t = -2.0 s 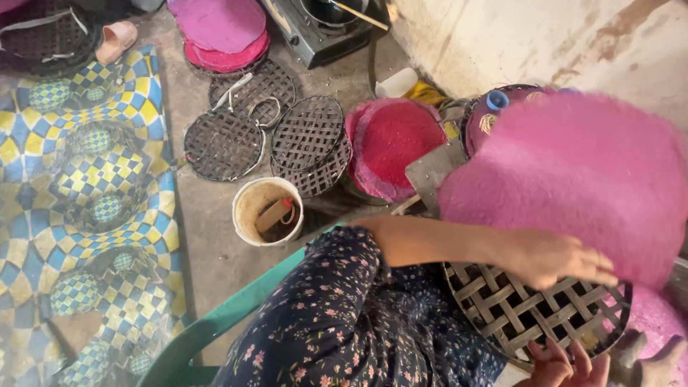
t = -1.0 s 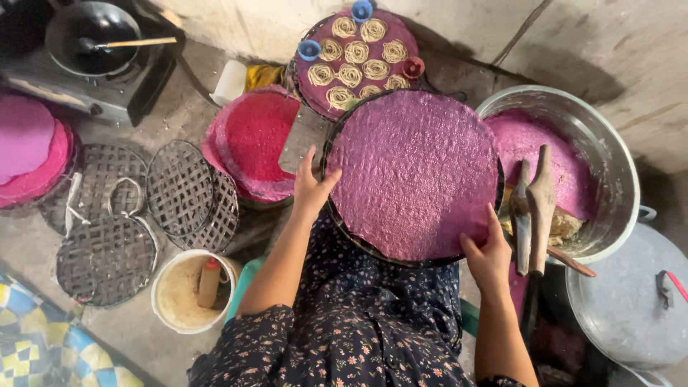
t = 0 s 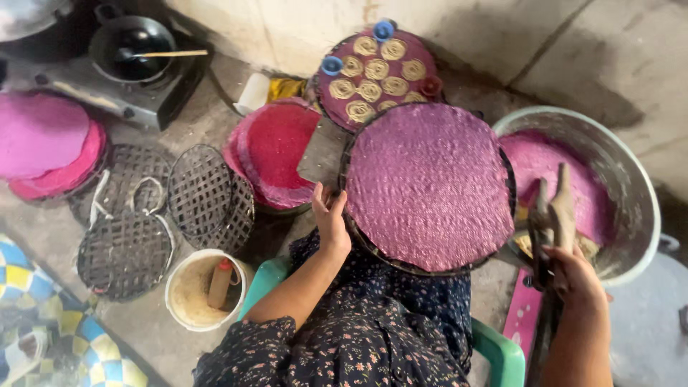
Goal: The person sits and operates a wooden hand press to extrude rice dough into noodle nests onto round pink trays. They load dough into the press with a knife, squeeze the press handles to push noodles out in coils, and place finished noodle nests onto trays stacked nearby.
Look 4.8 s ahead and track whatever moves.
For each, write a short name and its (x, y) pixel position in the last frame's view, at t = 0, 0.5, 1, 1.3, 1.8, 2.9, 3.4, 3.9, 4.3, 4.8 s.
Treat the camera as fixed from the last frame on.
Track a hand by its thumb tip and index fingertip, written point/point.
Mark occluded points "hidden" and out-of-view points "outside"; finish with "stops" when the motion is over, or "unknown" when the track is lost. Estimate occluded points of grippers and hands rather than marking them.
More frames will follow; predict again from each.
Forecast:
wooden press half with metal barrel: (541, 229) (460, 214) (423, 219) (425, 223) (436, 218) (454, 222) (480, 211) (413, 189) (395, 182) (409, 179)
wooden press half with white plunger: (562, 218) (493, 198) (449, 208) (448, 216) (458, 216) (473, 222) (510, 209) (430, 177) (407, 173) (419, 174)
left hand: (342, 192)/(319, 182) (366, 81)/(431, 80) (351, 87)/(406, 74) (367, 105)/(400, 89) (369, 96)/(397, 74) (425, 201)/(428, 227) (389, 242)/(394, 210) (319, 57)/(369, 43) (309, 73)/(348, 58) (302, 63)/(342, 48)
right hand: (548, 247)/(550, 235) (520, 299)/(516, 254) (491, 249)/(462, 277) (492, 258)/(481, 284) (510, 273)/(497, 264) (507, 282)/(490, 278) (536, 263)/(510, 264) (473, 211)/(456, 237) (448, 201)/(443, 222) (469, 213)/(466, 205)

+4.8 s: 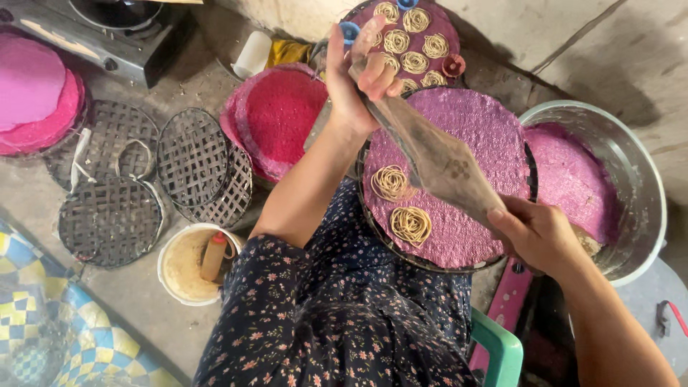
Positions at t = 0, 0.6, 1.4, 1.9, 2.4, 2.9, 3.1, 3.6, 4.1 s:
wooden press half with metal barrel: (435, 172) (438, 185) (459, 165) (479, 168) (526, 263) (507, 195) (525, 193) (535, 139) (560, 139)
wooden press half with white plunger: (447, 168) (447, 183) (467, 162) (496, 162) (569, 243) outside outside (619, 200) (630, 196)
long wooden spatula knife: (591, 281) (591, 281) (591, 281) (591, 281) (591, 281) (591, 281) (591, 281) (569, 273) (628, 262)
left hand: (330, 30)/(380, 17) (339, 44)/(392, 47) (420, 144)/(413, 154) (418, 175)/(431, 126) (527, 270)/(540, 255) (507, 213)/(518, 192) (531, 218)/(562, 191) (555, 170)/(569, 143) (579, 172)/(590, 147)
right hand: (494, 213)/(489, 203) (482, 228)/(481, 216) (493, 212)/(487, 205) (514, 220)/(499, 219) (546, 218)/(579, 192) outside outside (548, 243)/(549, 237) (600, 253)/(595, 257)

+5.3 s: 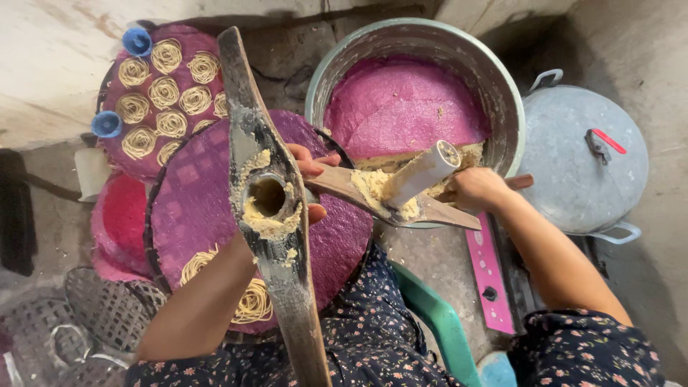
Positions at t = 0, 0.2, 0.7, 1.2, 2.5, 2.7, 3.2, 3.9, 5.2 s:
wooden press half with metal barrel: (268, 197) (268, 196) (272, 199) (294, 199) (412, 155) (413, 155) (398, 154) (404, 156) (381, 143)
wooden press half with white plunger: (389, 200) (384, 198) (383, 202) (371, 216) (414, 198) (412, 206) (407, 209) (405, 214) (403, 204)
long wooden spatula knife: (489, 188) (509, 177) (498, 184) (525, 184) (628, 103) (599, 100) (604, 93) (513, 126) (507, 125)
left hand: (323, 215)/(316, 178) (321, 219)/(313, 178) (325, 216)/(312, 177) (336, 223)/(336, 187) (405, 164)/(397, 151) (404, 163)/(397, 152) (394, 159)/(387, 147) (390, 168)/(389, 164) (383, 151)/(376, 141)
right hand: (453, 199)/(452, 194) (475, 185)/(470, 182) (475, 195)/(480, 198) (494, 190)/(493, 181) (558, 116)/(575, 112) (528, 131)/(536, 125) (541, 122)/(555, 114) (455, 162)/(457, 158) (503, 147)/(511, 137)

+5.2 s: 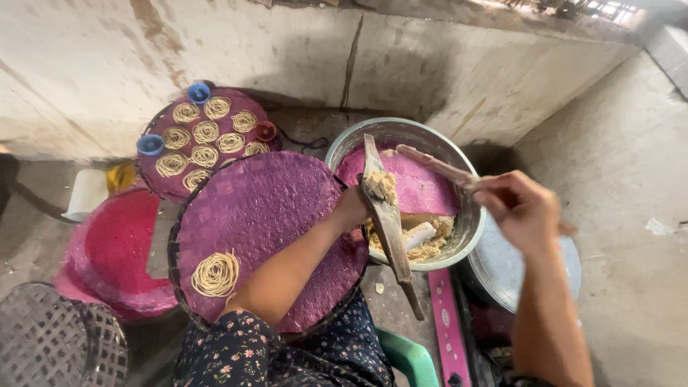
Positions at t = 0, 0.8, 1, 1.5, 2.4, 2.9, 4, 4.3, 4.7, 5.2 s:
wooden press half with metal barrel: (381, 199) (382, 197) (391, 204) (280, 165) outside (38, 278) (304, 254) (280, 260) (285, 282) (297, 294)
wooden press half with white plunger: (392, 253) (387, 251) (401, 264) (346, 232) (119, 269) (326, 269) (329, 232) (334, 232) (331, 248) (333, 280)
long wooden spatula knife: (478, 186) (450, 243) (453, 215) (478, 241) (451, 248) (436, 253) stops
left hand: (382, 205)/(376, 198) (381, 199)/(381, 195) (391, 214)/(386, 204) (298, 162)/(304, 164) outside (79, 314)/(56, 193) (297, 270)/(295, 249) (227, 195)/(278, 158) (211, 155)/(259, 116) (203, 166)/(239, 183)
right hand: (476, 193)/(481, 187) (432, 238)/(442, 233) (443, 214)/(449, 211) (463, 234)/(470, 227) (374, 192)/(381, 182) (315, 274)/(322, 225) (314, 304)/(336, 218) (361, 326)/(311, 281) (392, 318)/(334, 301) (385, 334)/(364, 321)

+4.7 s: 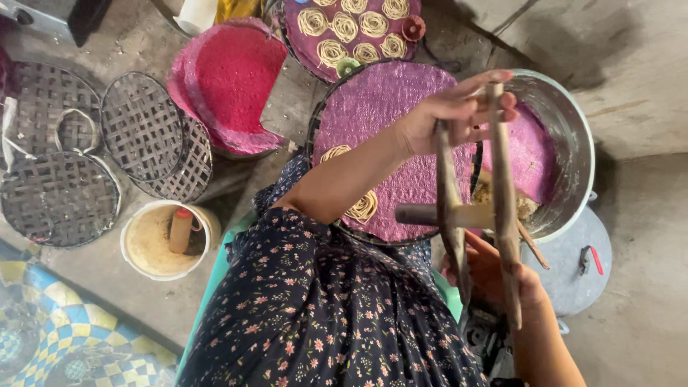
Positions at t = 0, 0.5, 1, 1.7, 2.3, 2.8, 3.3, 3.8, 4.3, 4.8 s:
wooden press half with metal barrel: (449, 213) (431, 218) (442, 225) (440, 231) (433, 229) (448, 200) (409, 162) (410, 164) (407, 178) (412, 184)
wooden press half with white plunger: (504, 210) (465, 223) (478, 239) (469, 250) (457, 244) (480, 218) (440, 162) (432, 168) (421, 179) (427, 188)
left hand: (471, 100)/(512, 75) (411, 81)/(438, 113) (420, 83)/(442, 130) (429, 115)/(466, 153) (419, 203)/(416, 208) (423, 113)/(448, 111) (360, 9)/(420, 10) (348, 3)/(411, 4) (325, 14)/(389, 15) (405, 124)/(411, 141)
right hand: (520, 276)/(452, 235) (482, 276)/(452, 255) (483, 300)/(465, 269) (469, 313)/(460, 277) (457, 303)/(459, 267) (470, 283)/(457, 253) (448, 204)/(433, 193) (446, 223)/(440, 208) (432, 229)/(429, 209) (434, 242)/(433, 217)

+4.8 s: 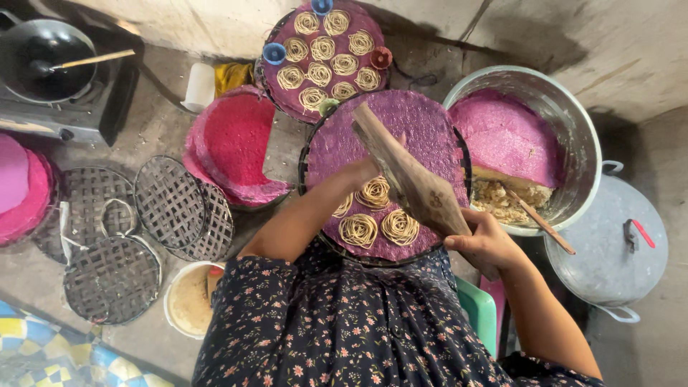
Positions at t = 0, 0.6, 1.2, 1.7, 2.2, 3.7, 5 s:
wooden press half with metal barrel: (414, 193) (436, 174) (464, 198) (474, 196) (479, 198) (510, 193) (491, 195)
wooden press half with white plunger: (429, 193) (458, 177) (493, 193) (495, 198) (491, 197) (531, 193) (545, 210)
left hand: (395, 141)/(407, 154) (394, 168)/(388, 161) (413, 59)/(472, 57) (427, 79)/(466, 78) (416, 69)/(464, 66) (455, 174)/(454, 146) (468, 203)/(471, 193)
right hand: (447, 244)/(443, 220) (461, 224)/(455, 212) (515, 234)/(486, 245) (508, 236)/(498, 235) (507, 242)/(505, 221) (544, 232)/(515, 242) (512, 209)/(522, 193)

